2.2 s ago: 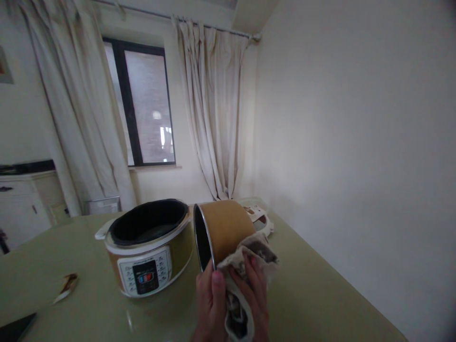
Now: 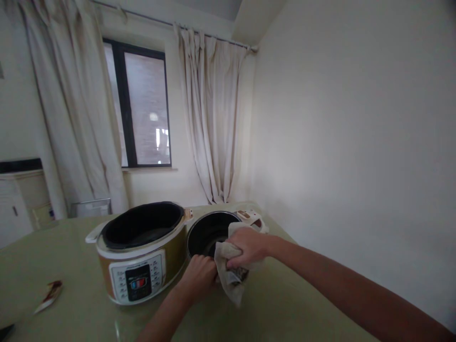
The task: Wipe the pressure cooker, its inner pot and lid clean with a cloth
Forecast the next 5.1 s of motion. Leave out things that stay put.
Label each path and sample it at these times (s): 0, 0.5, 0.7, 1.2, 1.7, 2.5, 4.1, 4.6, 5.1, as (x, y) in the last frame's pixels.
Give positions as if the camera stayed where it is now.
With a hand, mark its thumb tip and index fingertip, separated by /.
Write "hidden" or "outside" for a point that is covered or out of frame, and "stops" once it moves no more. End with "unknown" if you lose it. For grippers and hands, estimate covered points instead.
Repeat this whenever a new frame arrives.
golden inner pot: (215, 241) (216, 250) (214, 248) (217, 247) (219, 241) (216, 250) (212, 251) (211, 251) (213, 244)
beige patterned cloth: (231, 264) (238, 281) (227, 285) (226, 287) (227, 280) (241, 265) (227, 284) (226, 285) (230, 285)
left hand: (217, 278)/(216, 277) (210, 275)/(209, 273) (209, 282)/(213, 271) (206, 275)/(213, 263) (207, 273)/(215, 259) (208, 278)/(216, 259) unknown
right hand: (229, 267)/(231, 254) (240, 272)/(238, 263) (228, 280)/(230, 268) (224, 278)/(228, 263) (219, 279)/(223, 262) (239, 268)/(236, 256) (224, 285)/(224, 267) (222, 285)/(224, 267) (224, 284)/(221, 261)

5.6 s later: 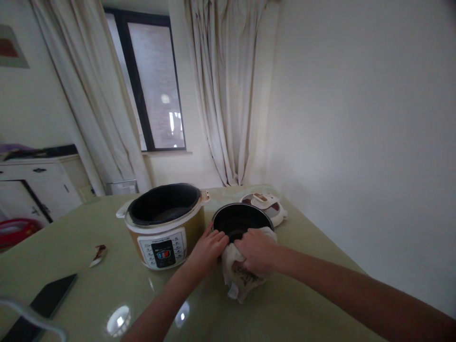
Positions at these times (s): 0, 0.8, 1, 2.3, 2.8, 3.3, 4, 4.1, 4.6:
golden inner pot: (241, 228) (239, 237) (240, 237) (237, 242) (237, 241) (235, 247) (234, 233) stops
beige patterned cloth: (242, 271) (264, 275) (253, 281) (243, 248) (280, 237) (271, 228) (305, 245) (306, 249) (289, 237)
left hand: (219, 251)/(225, 250) (227, 267)/(226, 255) (231, 273)/(231, 261) (234, 283)/(225, 262) (236, 280)/(227, 264) (234, 293)/(224, 277) (242, 267)/(232, 251) (242, 265)/(233, 249) (225, 261)/(215, 237)
right hand: (237, 266)/(242, 249) (255, 270)/(257, 253) (250, 276)/(252, 257) (244, 255)/(246, 250) (275, 224)/(271, 222) (252, 213)/(245, 218) (299, 243)/(294, 227) (296, 246)/(291, 229) (260, 199)/(266, 197)

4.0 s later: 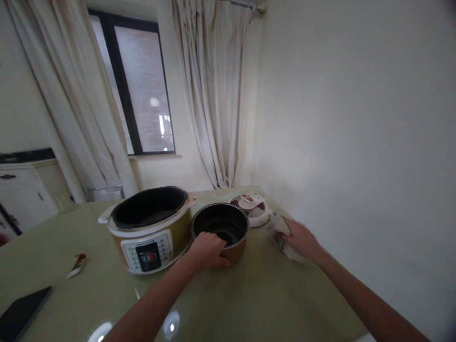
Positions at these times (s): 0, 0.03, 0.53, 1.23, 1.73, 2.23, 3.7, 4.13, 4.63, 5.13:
golden inner pot: (221, 233) (220, 233) (220, 231) (226, 215) (224, 204) stops
beige patterned cloth: (282, 238) (283, 242) (268, 232) (268, 232) (268, 232) (268, 232) (181, 227) (184, 228) (209, 219) (140, 252)
white pressure cooker lid: (251, 209) (251, 209) (250, 208) (255, 205) (257, 202) stops
gold and white pressure cooker body: (150, 229) (150, 229) (150, 229) (150, 229) (150, 229) (150, 229) (158, 255) (159, 261) (172, 253) (180, 243)
left hand: (228, 265)/(219, 251) (229, 263)/(221, 249) (212, 261)/(202, 238) (223, 240)/(214, 219) (223, 222)/(214, 206) (196, 222)/(197, 206) (88, 241)/(117, 228) (92, 248)/(123, 235) (118, 253)/(149, 239) (134, 243)/(133, 227)
right hand: (282, 239)/(278, 225) (280, 242)/(276, 227) (248, 199)/(253, 198) (247, 195)/(253, 195) (253, 195)/(254, 193) (255, 198)/(255, 191) (160, 239)/(176, 230) (195, 232)/(192, 215) (233, 201)/(225, 207) (122, 294)/(138, 251)

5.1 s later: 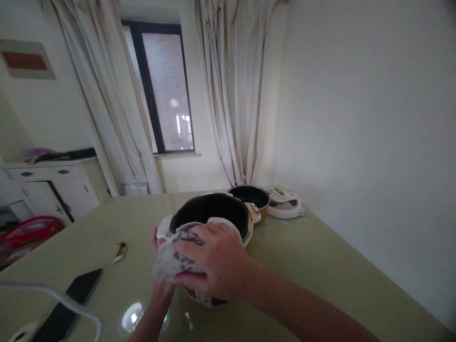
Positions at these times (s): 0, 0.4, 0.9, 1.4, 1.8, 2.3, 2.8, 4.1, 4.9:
beige patterned cloth: (185, 252) (222, 253) (239, 300) (222, 288) (254, 269) (248, 278) (249, 241) (197, 314) (233, 253)
left hand: (170, 238)/(167, 223) (196, 220)/(205, 224) (206, 222)/(208, 235) (209, 225)/(211, 241) (235, 238)/(226, 248) (236, 236)/(225, 253) (213, 214)/(228, 226) (226, 234)/(210, 262) (213, 233)/(208, 236)
right hand: (169, 290)/(179, 249) (213, 282)/(217, 252) (231, 312)/(239, 281) (215, 300)/(215, 265) (244, 269)/(252, 246) (231, 282)/(242, 252) (245, 250)/(247, 233) (182, 337)/(178, 330) (229, 243)/(234, 226)

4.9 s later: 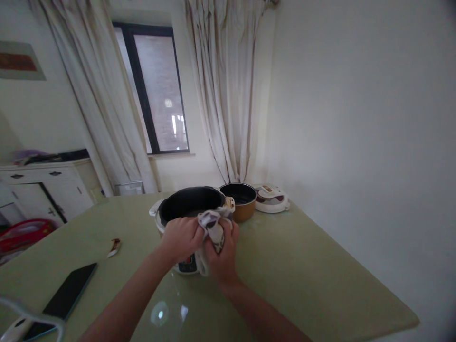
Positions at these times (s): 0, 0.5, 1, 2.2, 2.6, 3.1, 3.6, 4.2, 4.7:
beige patterned cloth: (212, 236) (221, 242) hidden (181, 267) (214, 248) (228, 241) (234, 250) (232, 248) (184, 256)
left hand: (200, 223)/(197, 228) (191, 215)/(185, 226) (202, 211)/(197, 223) (201, 215)/(199, 219) (219, 212)/(208, 214) (216, 224)/(205, 224) (211, 241)/(201, 233) (206, 226)/(196, 235) (205, 221)/(190, 243)
right hand: (214, 232)/(220, 218) (226, 227)/(225, 222) unknown

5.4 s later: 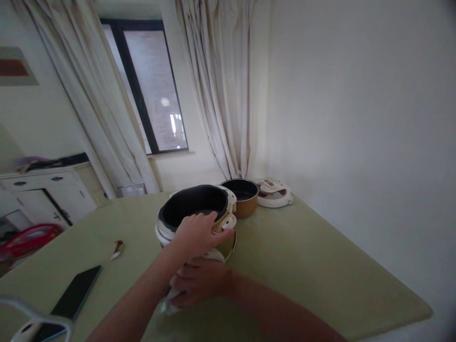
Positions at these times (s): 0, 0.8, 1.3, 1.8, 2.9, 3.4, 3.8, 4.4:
beige patterned cloth: (214, 233) (238, 211) (191, 259) (256, 220) (210, 217) (213, 214) (197, 217) (207, 224)
left hand: (231, 229)/(214, 226) (229, 242)/(212, 230) (217, 207)/(212, 234) (187, 218)/(196, 230) (186, 221)/(187, 233) (185, 220)/(185, 235) stops

